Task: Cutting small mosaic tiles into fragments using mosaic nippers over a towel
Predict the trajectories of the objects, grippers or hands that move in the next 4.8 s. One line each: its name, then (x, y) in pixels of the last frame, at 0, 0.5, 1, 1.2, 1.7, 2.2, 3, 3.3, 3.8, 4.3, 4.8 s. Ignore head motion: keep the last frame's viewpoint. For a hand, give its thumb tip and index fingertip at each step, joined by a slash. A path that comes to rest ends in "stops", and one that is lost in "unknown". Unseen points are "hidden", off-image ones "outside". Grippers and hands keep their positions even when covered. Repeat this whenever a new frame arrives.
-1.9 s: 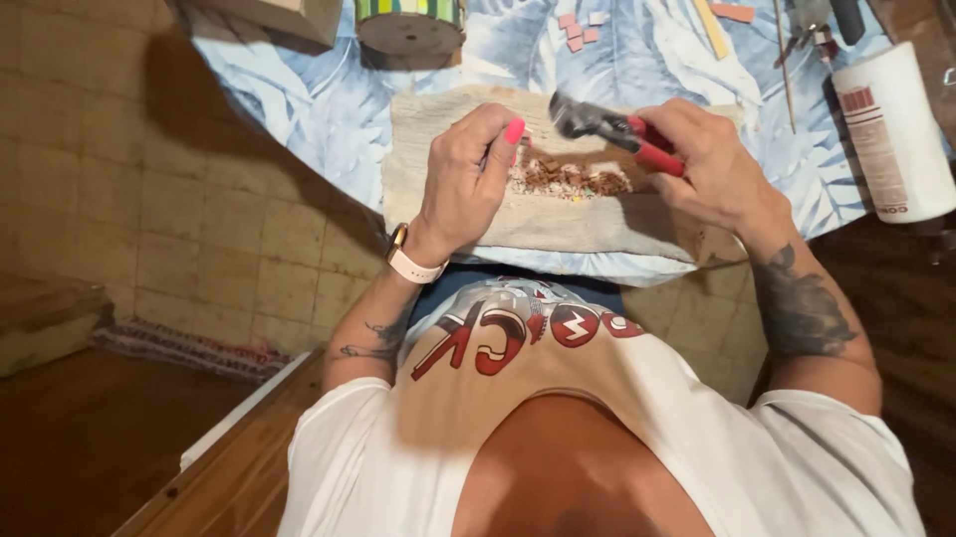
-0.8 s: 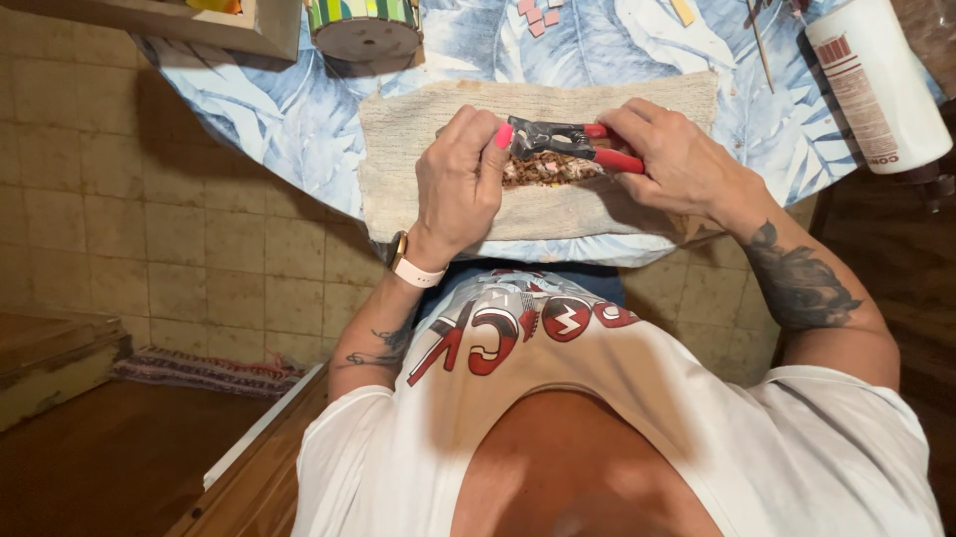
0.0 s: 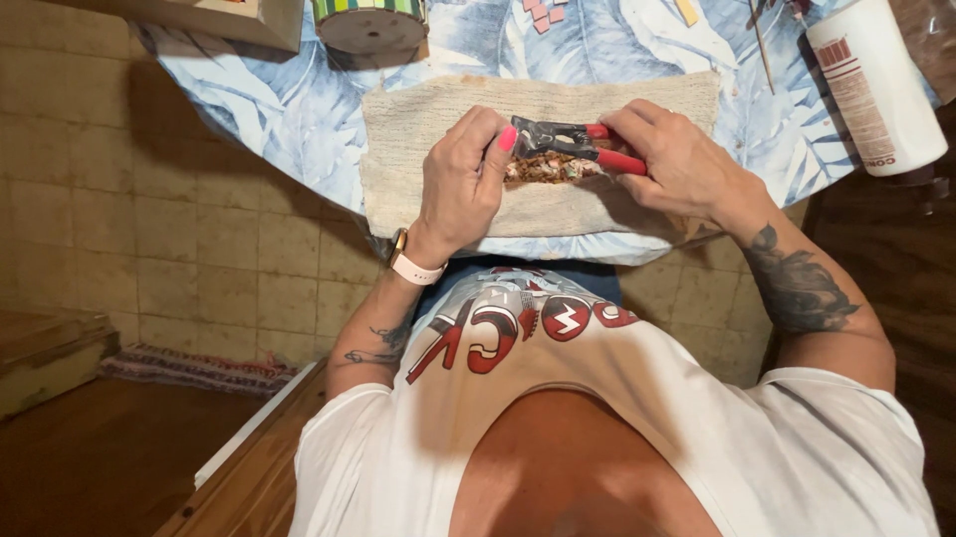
left hand: (508, 132)/(505, 150) (503, 137)/(511, 159) (505, 147)/(512, 170) (503, 143)/(510, 167) (515, 139)/(484, 162) (506, 140)/(496, 146) (506, 138)/(499, 164) stops
right hand: (626, 176)/(606, 131) (615, 187)/(600, 140) (612, 185)/(597, 148) (619, 185)/(600, 141) (630, 187)/(602, 132) (626, 184)/(597, 133) (630, 182)/(603, 135) (630, 179)/(614, 141) (621, 180)/(606, 134) (627, 185)/(611, 144) (625, 185)/(607, 137)

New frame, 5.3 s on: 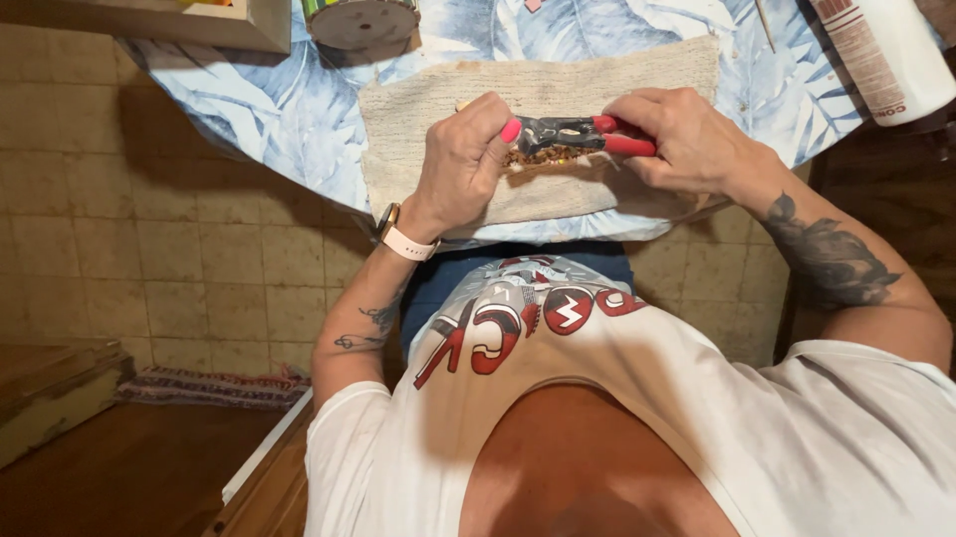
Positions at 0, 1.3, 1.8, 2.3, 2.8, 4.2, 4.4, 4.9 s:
red-handled mosaic nippers: (589, 134) (587, 134) (589, 139) (592, 140) (616, 116) (671, 79) stops
small pink tile piece: hidden hidden hidden hidden (521, 110) (413, 41) outside outside
left hand: (510, 126)/(495, 152) (508, 116)/(499, 146) (511, 121)/(505, 151) (514, 123)/(505, 151) (511, 117)/(502, 151) (405, 29)/(429, 47) outside/(393, 1) (335, 29)/(379, 39)
right hand: (635, 161)/(615, 126) (628, 172)/(604, 118) (626, 161)/(612, 141) (620, 157)/(618, 143) (636, 151)/(637, 111) (431, 44)/(429, 40) outside outside

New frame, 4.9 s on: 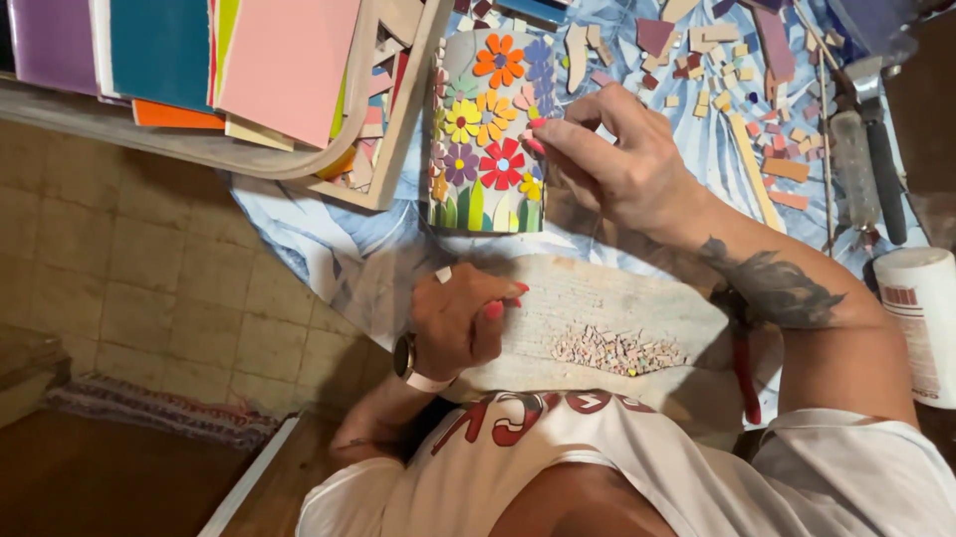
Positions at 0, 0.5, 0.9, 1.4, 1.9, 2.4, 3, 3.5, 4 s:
right hand: (551, 138)/(544, 121) (540, 141)/(544, 114) (529, 145)/(536, 124) (529, 133)/(537, 122) (526, 133)/(534, 121) (531, 120)/(540, 107) (532, 118)/(541, 102) stops

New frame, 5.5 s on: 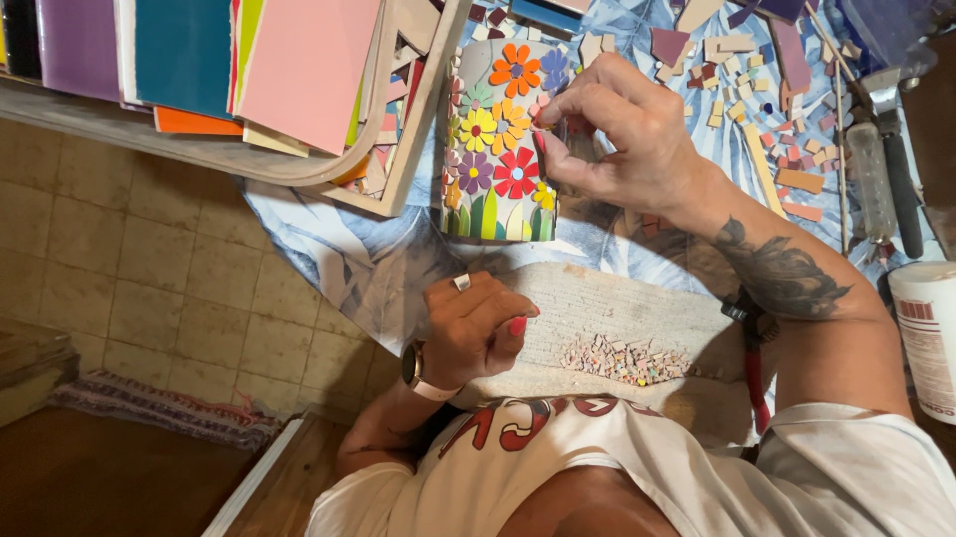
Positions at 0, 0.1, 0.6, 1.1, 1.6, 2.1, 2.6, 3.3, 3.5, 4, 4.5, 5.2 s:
red-handled mosaic nippers: (748, 330) (748, 330) (748, 330) (748, 330) (748, 330) (748, 330) (748, 330) (748, 330) (748, 330) (748, 330) (780, 328) (946, 395)
left hand: (520, 320)/(529, 315) (519, 321)/(528, 316) (519, 321)/(528, 316) (524, 324)/(531, 316) (521, 326)/(532, 315) (521, 326)/(531, 315) (522, 327)/(532, 316) (521, 326)/(532, 315) (523, 333)/(534, 318) (558, 357)/(552, 332) (575, 394)/(574, 372) (646, 326)/(647, 299)
right hand: (544, 127)/(550, 113) (544, 127)/(550, 117) (543, 126)/(545, 115) (571, 177)/(557, 149) (567, 177)/(545, 139) (566, 178)/(544, 140) (563, 178)/(546, 141) (557, 180)/(535, 142) (566, 186)/(546, 152) (766, 348)/(777, 315) (732, 350)/(767, 366) outside/(950, 439)

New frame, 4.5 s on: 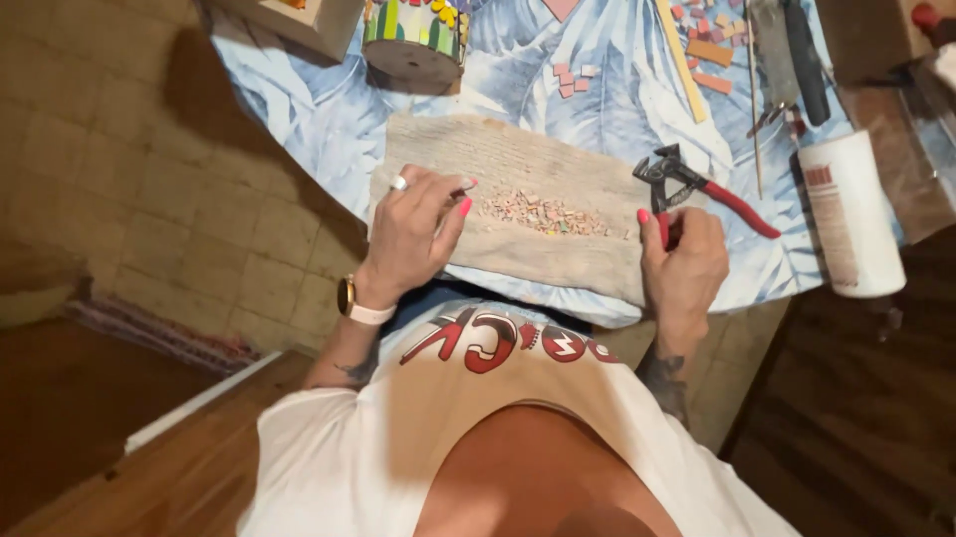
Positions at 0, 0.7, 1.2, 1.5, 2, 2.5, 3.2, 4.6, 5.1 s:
red-handled mosaic nippers: (684, 191) (801, 203) (749, 170) (722, 170) (704, 173) (701, 166) (688, 165) (582, 227) (579, 230)
small pink tile piece: (589, 70) (589, 70) (589, 70) (589, 70) hidden hidden hidden (516, 210) (516, 211)
left hand: (467, 202)/(467, 182) (536, 147)/(538, 123) (554, 92)/(557, 78) (589, 88)/(588, 76) (594, 75)/(592, 71) (569, 78)/(589, 74) (591, 94)/(599, 90) (507, 210)/(515, 199) (504, 206)/(514, 198)
right hand: (640, 212)/(673, 229) (822, 246)/(810, 253) (748, 200)/(759, 204) (722, 197)/(735, 198) (709, 200)/(722, 194) (701, 193)/(715, 184) (684, 191)/(697, 186) (602, 261)/(596, 222) (593, 259)/(596, 223)

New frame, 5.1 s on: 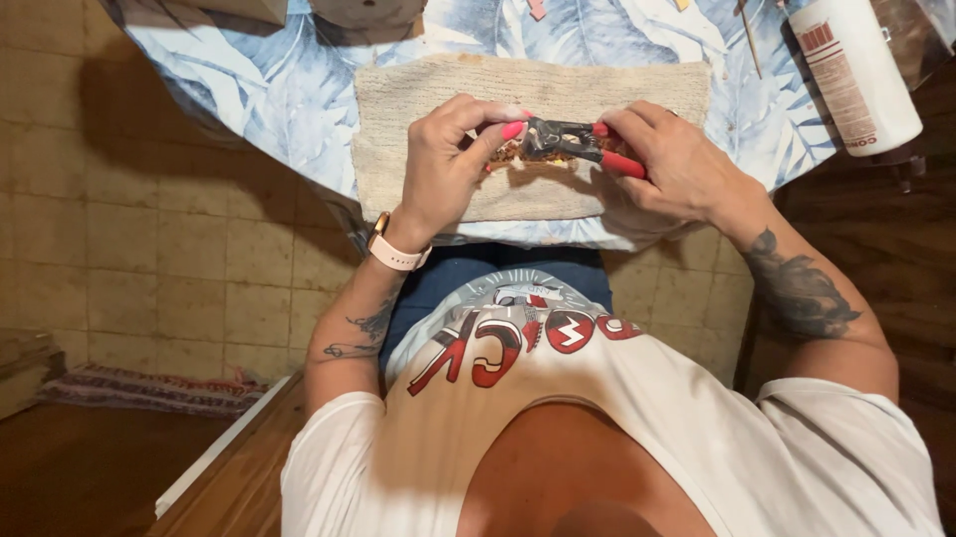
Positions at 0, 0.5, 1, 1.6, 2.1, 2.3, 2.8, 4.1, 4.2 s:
left hand: (512, 123)/(522, 111) (515, 130)/(511, 150) (523, 128)/(513, 154) (508, 125)/(500, 154) (509, 130)/(504, 152) (507, 130)/(506, 154) (510, 131)/(503, 156) stops
right hand: (611, 170)/(603, 132) (632, 175)/(627, 147) (625, 171)/(621, 144) (623, 174)/(604, 124) (623, 171)/(601, 114) (622, 166)/(611, 132) (623, 166)/(600, 111) (620, 173)/(595, 138) (615, 176)/(592, 137)

